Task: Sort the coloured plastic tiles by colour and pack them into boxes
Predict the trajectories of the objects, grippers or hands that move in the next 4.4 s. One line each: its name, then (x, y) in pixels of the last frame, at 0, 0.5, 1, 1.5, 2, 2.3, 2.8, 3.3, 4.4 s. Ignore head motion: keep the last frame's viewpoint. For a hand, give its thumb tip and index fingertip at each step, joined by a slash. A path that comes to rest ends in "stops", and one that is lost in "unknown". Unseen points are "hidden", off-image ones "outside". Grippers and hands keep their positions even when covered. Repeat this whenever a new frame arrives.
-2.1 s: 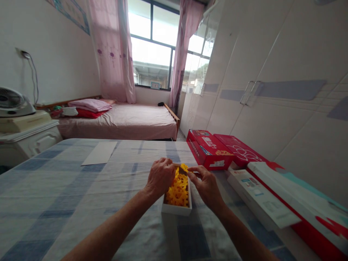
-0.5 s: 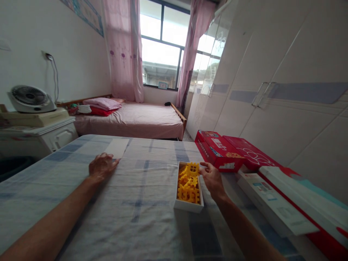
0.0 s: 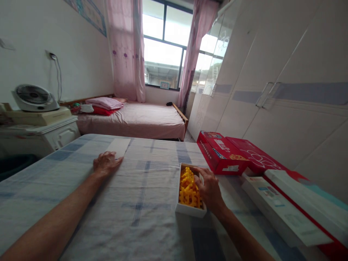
white lid card with light bulb print: (117, 148) (116, 147) (148, 132) (192, 181) (192, 186) (197, 183) (204, 195) stops
left hand: (123, 157)/(115, 156) (124, 156)/(117, 158) (133, 144)/(138, 143) (182, 197)/(179, 202) (181, 184)/(185, 185) (187, 180)/(194, 173) (190, 174)/(192, 170) (185, 174)/(182, 175) (202, 180)/(200, 173)
right hand: (195, 175)/(191, 171) (192, 175)/(187, 167) (205, 181)/(199, 172) (209, 182)/(203, 171) (204, 187)/(205, 173) (207, 181)/(208, 177) (207, 180)/(208, 176) (207, 181)/(205, 177) (203, 186)/(202, 174)

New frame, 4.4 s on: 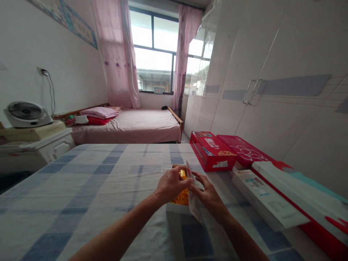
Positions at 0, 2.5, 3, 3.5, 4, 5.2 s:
small white cardboard box: (178, 202) (253, 227) (244, 220) stops
white lid card with light bulb print: (194, 193) (251, 208) (245, 206) stops
left hand: (189, 178)/(189, 172) (186, 219)/(191, 207) (188, 219)/(191, 208) (186, 216)/(192, 205) (186, 217)/(192, 206) (185, 215)/(190, 204)
right hand: (191, 184)/(192, 172) (284, 249)/(279, 240) unknown

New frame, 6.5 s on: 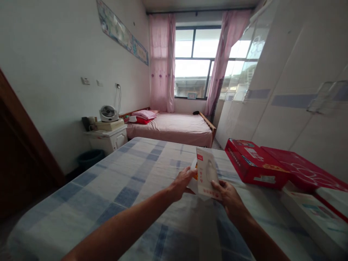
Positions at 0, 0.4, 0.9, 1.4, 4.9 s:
small white cardboard box: (196, 181) (158, 178) (133, 169) (136, 169) (144, 149)
white lid card with light bulb print: (207, 174) (174, 174) (178, 176) (174, 180) (145, 144)
bunch of yellow plastic tiles: (195, 175) (160, 174) (137, 166) (138, 182) (145, 179)
left hand: (197, 170)/(199, 170) (154, 170)/(168, 170) (126, 164)/(135, 166) (134, 169)/(129, 163) (153, 151)/(147, 144)
right hand: (210, 180)/(213, 181) (180, 177)/(180, 178) (185, 179)/(185, 180) (182, 182)/(182, 184) unknown

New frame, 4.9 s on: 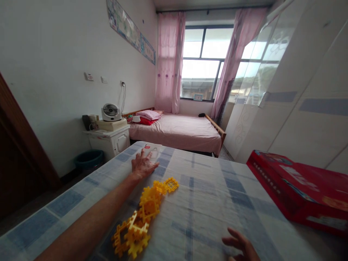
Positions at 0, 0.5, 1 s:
left hand: (159, 162)/(153, 153) (169, 168)/(168, 151) outside

